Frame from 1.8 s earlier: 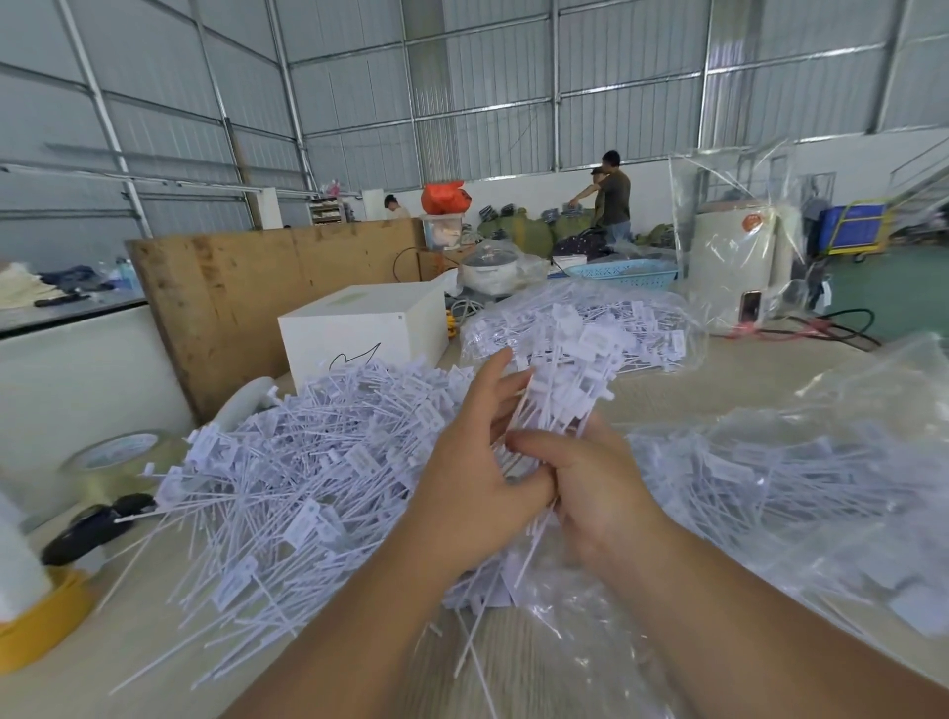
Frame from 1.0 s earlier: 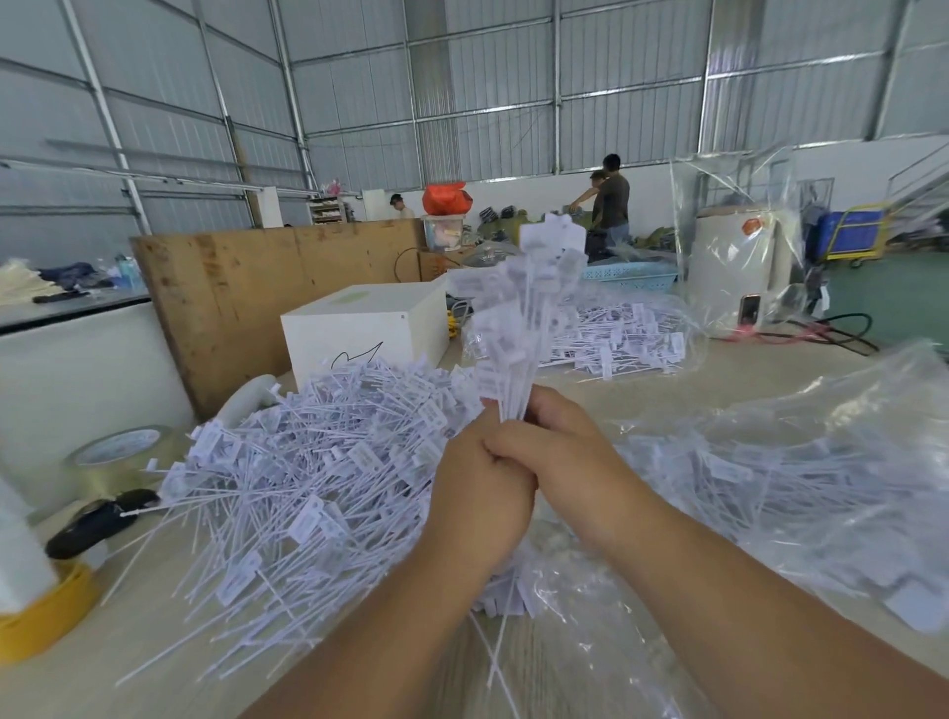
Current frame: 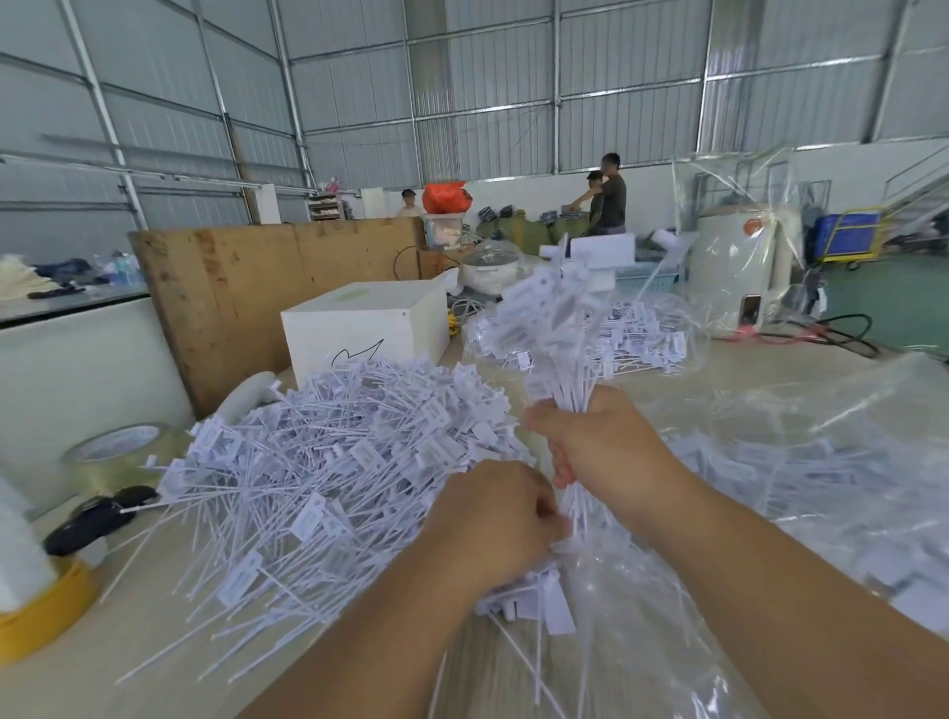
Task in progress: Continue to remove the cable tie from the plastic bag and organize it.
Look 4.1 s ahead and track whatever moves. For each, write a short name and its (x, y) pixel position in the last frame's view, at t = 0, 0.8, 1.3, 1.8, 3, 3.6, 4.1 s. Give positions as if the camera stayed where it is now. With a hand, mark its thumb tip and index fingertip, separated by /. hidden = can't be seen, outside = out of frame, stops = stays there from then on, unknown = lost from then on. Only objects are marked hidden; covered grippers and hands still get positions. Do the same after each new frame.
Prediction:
bundle of white tag cable ties: (566, 356) (548, 378) (517, 387) (544, 388) (524, 402) (518, 372) (561, 366)
left hand: (560, 515)/(533, 535) (575, 397)/(563, 330) (452, 316)/(395, 247) (529, 365)/(543, 346) (564, 396)/(568, 337) (553, 384)/(518, 305) (682, 488)/(594, 410)
right hand: (528, 421)/(540, 440) (508, 474)/(516, 500) (506, 443)/(514, 465) (507, 455)/(486, 447) (520, 448)/(513, 462) (529, 418)/(516, 425) (621, 395)/(623, 380)

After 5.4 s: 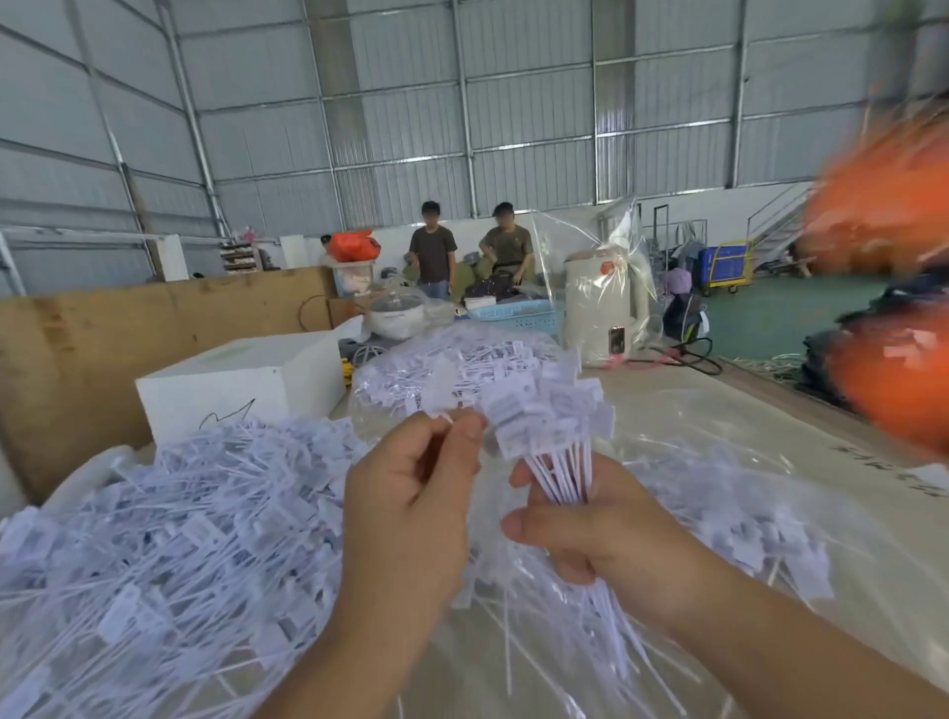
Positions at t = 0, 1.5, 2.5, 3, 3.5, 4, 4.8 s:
bundle of white tag cable ties: (560, 452) (549, 553) hidden hidden hidden hidden hidden
bundle of white tag cable ties: hidden hidden hidden (304, 638) (319, 612) (320, 590) (329, 571)
clear plastic bag of cable ties: (675, 511) (598, 531) (586, 566) (506, 551) stops
left hand: (473, 403)/(482, 437) (425, 429)/(433, 453) (422, 503)/(410, 489) (329, 618)/(269, 617) (304, 640)/(289, 638) (311, 586)/(268, 568) (329, 601)/(286, 517)
right hand: (507, 543)/(509, 491) (554, 611)/(567, 591) (349, 587)/(337, 590) (326, 666)/(403, 643) (343, 638)/(355, 646) (343, 599)/(321, 590) (311, 587)/(395, 529)

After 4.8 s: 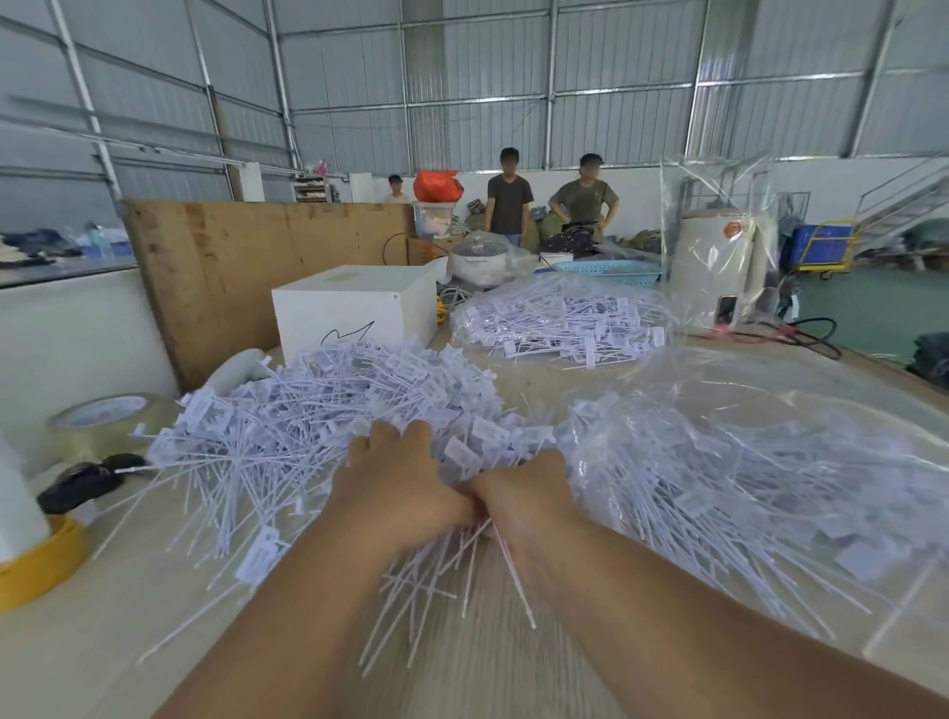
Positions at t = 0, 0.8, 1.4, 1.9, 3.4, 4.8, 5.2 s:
bundle of white tag cable ties: (474, 482) (487, 450) (496, 398) (503, 398) (537, 368) (578, 398) (582, 416)
single white tag cable tie: hidden hidden hidden hidden hidden (532, 458) (474, 415)
left hand: (483, 506)/(433, 428) (485, 509)/(491, 426) (425, 405)/(414, 367) (457, 411)/(455, 440) (581, 523)/(595, 472) (530, 466)/(540, 472) (441, 381)/(456, 402)
right hand: (457, 493)/(522, 457) (432, 449)/(540, 437) (476, 429)/(460, 448) (476, 448)/(480, 418) (493, 391)/(499, 387) (532, 426)/(522, 440) (533, 437)/(537, 454)

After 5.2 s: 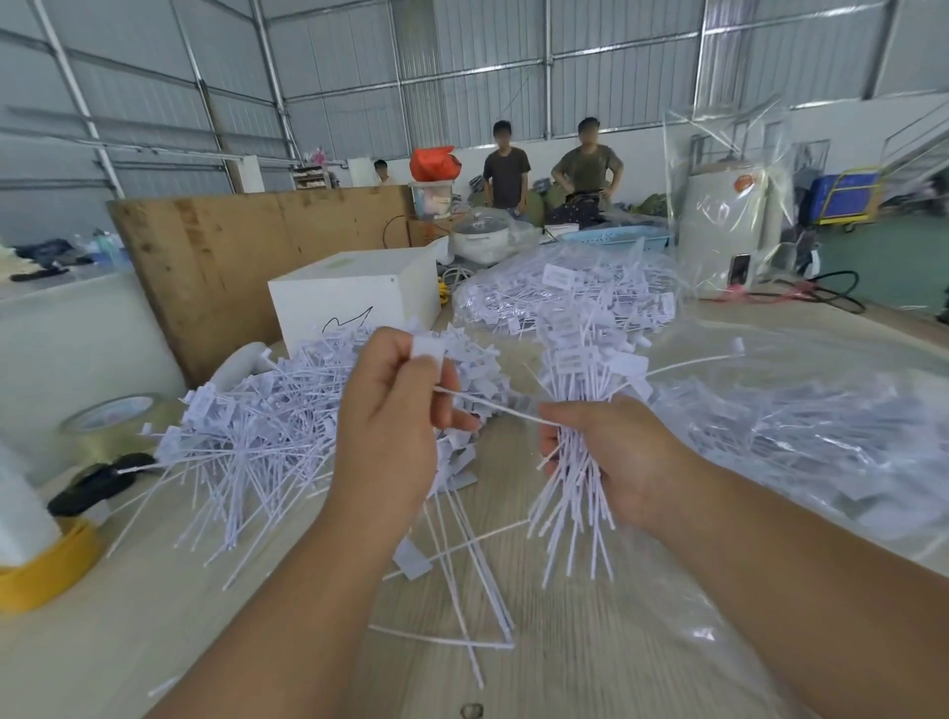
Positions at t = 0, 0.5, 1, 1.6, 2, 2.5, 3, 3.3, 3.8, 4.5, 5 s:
bundle of white tag cable ties: (584, 388) (524, 375) (470, 416) (477, 381) (537, 366) (580, 365) (551, 313) (625, 390) (636, 417) (639, 450) (639, 439)
single white tag cable tie: (467, 394) (385, 402) (412, 426) hidden hidden hidden hidden hidden hidden hidden hidden
left hand: (433, 361)/(446, 381) (308, 325)/(334, 367) (375, 335)/(386, 369) (336, 310)/(367, 325) (612, 456)/(552, 370) (677, 409)/(629, 418) (554, 380)/(548, 400) (598, 423)/(580, 436) (598, 452)/(559, 447) (610, 469)/(596, 436) (595, 462)/(591, 413)
right hand: (535, 413)/(540, 430) (483, 400)/(483, 419) (445, 454)/(464, 479) (452, 437)/(481, 463) (499, 430)/(486, 446) (582, 437)/(572, 461) (645, 417)/(643, 374) (816, 297)/(759, 287) (753, 310)/(710, 274) (711, 356)/(661, 305) (724, 292)/(655, 318)

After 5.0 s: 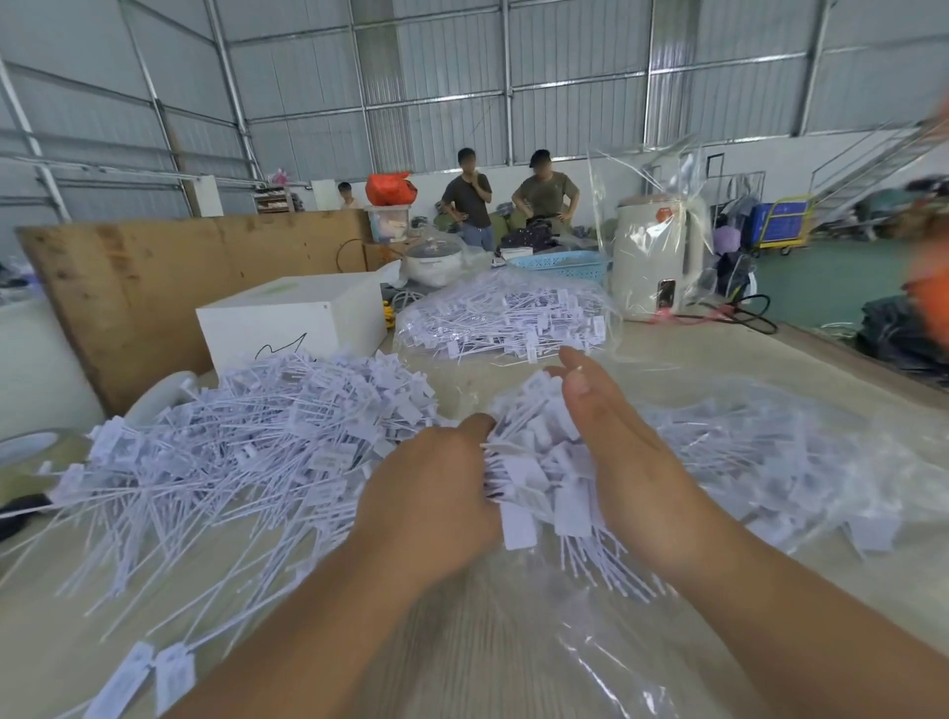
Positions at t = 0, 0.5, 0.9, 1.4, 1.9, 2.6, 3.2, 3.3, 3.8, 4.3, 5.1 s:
bundle of white tag cable ties: (526, 463) (519, 458) (403, 350) (452, 367) (449, 370) (533, 394) (534, 478) (541, 475) (591, 420) (573, 488) (565, 434)
clear plastic bag of cable ties: (712, 474) (712, 474) (712, 474) (712, 474) (712, 474) (712, 474) (712, 474) (712, 474) (712, 474) (685, 471) (662, 450)
left hand: (494, 486)/(492, 438) (500, 483)/(496, 462) (472, 391)/(439, 425) (522, 371)/(525, 403) (543, 371)/(566, 399) (531, 419)/(530, 402) (454, 368)/(488, 368) (464, 370)/(498, 367) (591, 536)/(534, 413) (450, 426)/(463, 449) (457, 366)/(468, 401)
right hand: (570, 327)/(542, 347) (537, 366)/(546, 322) (412, 560)/(410, 468) (441, 550)/(441, 541) (481, 480)/(479, 509) (535, 455)/(544, 479) (553, 550)/(586, 550) (552, 537)/(588, 542) (588, 464)/(630, 470) (618, 566)/(660, 562) (615, 461)/(606, 459)

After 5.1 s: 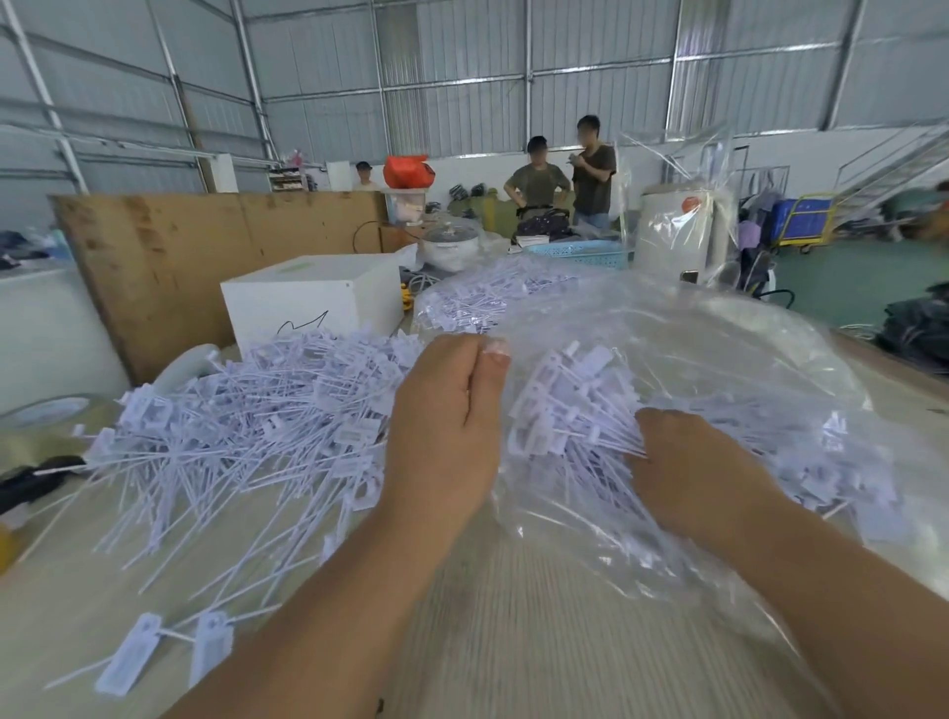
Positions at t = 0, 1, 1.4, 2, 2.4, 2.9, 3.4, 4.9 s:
bundle of white tag cable ties: (596, 415) (579, 388) (565, 407) (586, 408) stops
clear plastic bag of cable ties: (690, 437) (660, 434) (684, 443) (692, 446) (682, 456) (614, 450) stops
small bunch of white cable ties: hidden hidden hidden hidden hidden (365, 555) (278, 595) (342, 505)
left hand: (493, 343)/(501, 379) (543, 426)/(510, 454) (520, 464)/(508, 484) (556, 483)/(529, 425) (523, 488)/(534, 421) (456, 417)/(492, 352) (348, 462)/(360, 434) (358, 435)/(366, 429)
right hand: (640, 447)/(631, 444) (607, 422)/(602, 443) (572, 465)/(583, 469) (550, 426)/(552, 397) (539, 469)/(548, 448) (431, 490)/(446, 417) (278, 584)/(310, 516) (383, 512)/(390, 508)

